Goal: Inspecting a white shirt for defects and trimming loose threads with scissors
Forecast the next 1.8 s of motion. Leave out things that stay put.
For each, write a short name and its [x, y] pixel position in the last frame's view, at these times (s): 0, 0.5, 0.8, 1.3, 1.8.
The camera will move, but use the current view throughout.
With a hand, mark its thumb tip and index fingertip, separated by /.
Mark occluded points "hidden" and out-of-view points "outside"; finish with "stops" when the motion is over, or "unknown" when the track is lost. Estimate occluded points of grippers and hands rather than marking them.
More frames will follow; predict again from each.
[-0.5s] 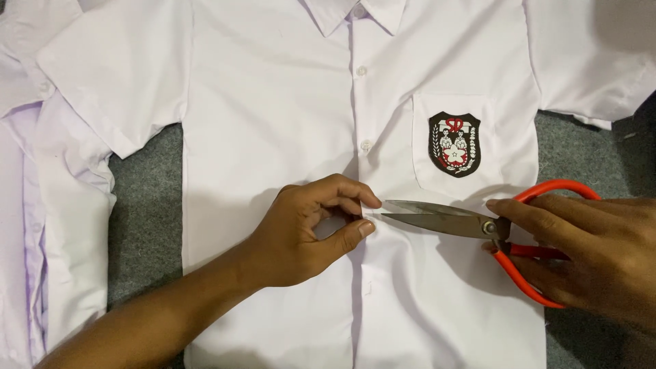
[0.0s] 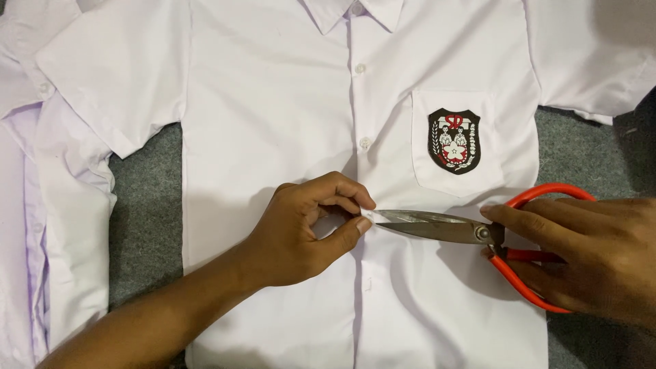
red-handled scissors: [485, 234] [483, 237] [487, 238] [480, 234] [472, 235]
left hand: [367, 223]/[369, 209] [363, 220]/[366, 228] [362, 223]/[367, 228] [362, 221]/[367, 223] [365, 224]/[370, 227]
right hand: [505, 257]/[485, 208] [507, 260]/[488, 209] [504, 262]/[489, 211] [497, 257]/[485, 207] [491, 255]/[474, 209]

